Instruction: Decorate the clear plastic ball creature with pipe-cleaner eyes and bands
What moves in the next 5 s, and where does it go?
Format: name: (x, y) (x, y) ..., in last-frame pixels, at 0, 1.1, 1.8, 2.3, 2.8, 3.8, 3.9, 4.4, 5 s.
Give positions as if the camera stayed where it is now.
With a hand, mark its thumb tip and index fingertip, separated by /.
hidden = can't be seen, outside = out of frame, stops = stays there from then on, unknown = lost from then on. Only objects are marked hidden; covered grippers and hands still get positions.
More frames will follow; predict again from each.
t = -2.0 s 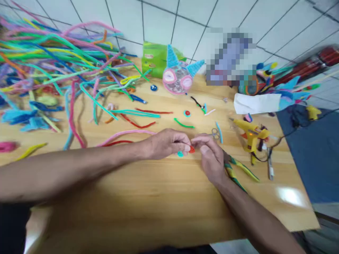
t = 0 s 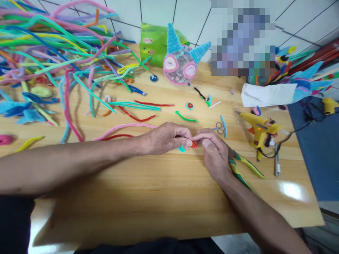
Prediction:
right hand: (203, 139)/(192, 142) (200, 140)/(193, 141) (195, 140)/(194, 139) stops

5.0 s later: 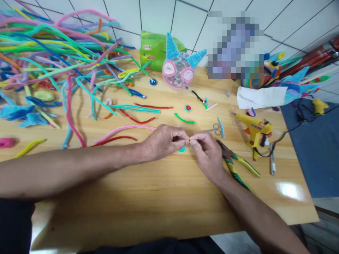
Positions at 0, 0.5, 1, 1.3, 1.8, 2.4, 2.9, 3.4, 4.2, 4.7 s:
left hand: (188, 141)/(185, 147) (189, 140)/(189, 146) (189, 142)/(187, 147) (188, 142)/(186, 147) (185, 142)/(187, 147) (185, 141)/(186, 146) (187, 140)/(185, 145) (188, 140)/(185, 144) (192, 135)/(186, 143) (186, 125)/(184, 132)
right hand: (192, 140)/(190, 142) (192, 140)/(191, 141) (192, 140)/(190, 142) (191, 140)/(190, 142) (191, 141)/(190, 142) (193, 140)/(190, 138) (193, 141)/(192, 135) (192, 140)/(193, 134) (188, 141)/(192, 138) (191, 139)/(191, 137)

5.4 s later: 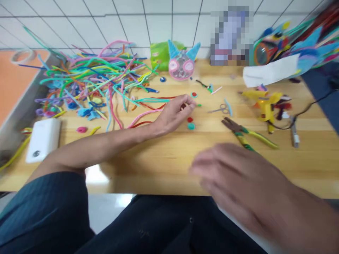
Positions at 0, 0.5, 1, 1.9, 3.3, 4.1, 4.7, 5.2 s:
yellow hot glue gun: (262, 99) (262, 99) (262, 99) (233, 108) (220, 117) (220, 117) (221, 115) (312, 66)
left hand: (192, 106)/(190, 110) (187, 135)/(187, 134) (186, 148)/(190, 135) (190, 154)/(193, 132) stops
right hand: (197, 176)/(187, 180) (179, 217)/(175, 217) unknown

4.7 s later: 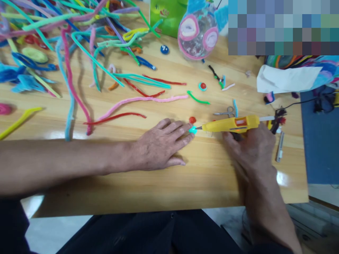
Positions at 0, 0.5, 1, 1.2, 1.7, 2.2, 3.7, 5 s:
small red pipe-cleaner coil: (192, 120) (192, 120) (192, 120) (192, 120) (192, 120) (192, 120) (198, 130) (194, 130)
yellow hot glue gun: (236, 124) outside (271, 108) (274, 110) stops
right hand: (226, 130)/(235, 132) outside/(327, 107) (260, 114)/(263, 115) (266, 123)/(276, 124) (208, 117)/(203, 116) (197, 118)/(195, 120) (198, 130)/(201, 132) (198, 131)/(194, 128)

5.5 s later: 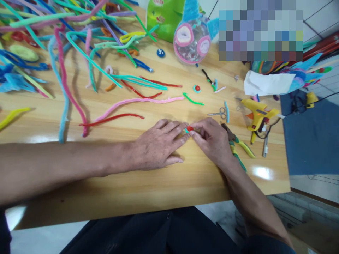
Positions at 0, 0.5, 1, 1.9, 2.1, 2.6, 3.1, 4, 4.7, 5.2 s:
left hand: (182, 157)/(189, 135) (182, 158)/(188, 136) (182, 160)/(188, 135) (183, 160)/(189, 135) (183, 159)/(188, 136) (182, 158)/(189, 134) (183, 158)/(189, 134) (182, 158)/(189, 135) (181, 151)/(181, 139) (181, 151)/(183, 138)
right hand: (193, 130)/(189, 128) (195, 132)/(192, 128) (192, 130)/(189, 129) (192, 131)/(191, 129) (195, 131)/(193, 128) (192, 131)/(189, 130) (194, 132)/(190, 128) (191, 131)/(187, 129) (215, 119)/(210, 123) (211, 123)/(207, 126)

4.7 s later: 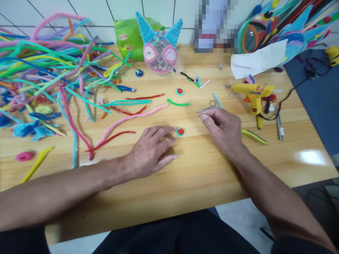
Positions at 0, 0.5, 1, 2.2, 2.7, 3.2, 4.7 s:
left hand: (176, 154)/(175, 143) (176, 155)/(177, 141) (176, 153)/(174, 141) (177, 154)/(178, 146) (179, 161)/(181, 148) (177, 167)/(181, 149) (165, 141)/(185, 156)
right hand: (201, 116)/(199, 120) (197, 120)/(195, 125) (197, 123)/(195, 128) (191, 134)/(194, 134) (194, 133)/(197, 131) (193, 134)/(197, 132) (254, 85)/(252, 95)

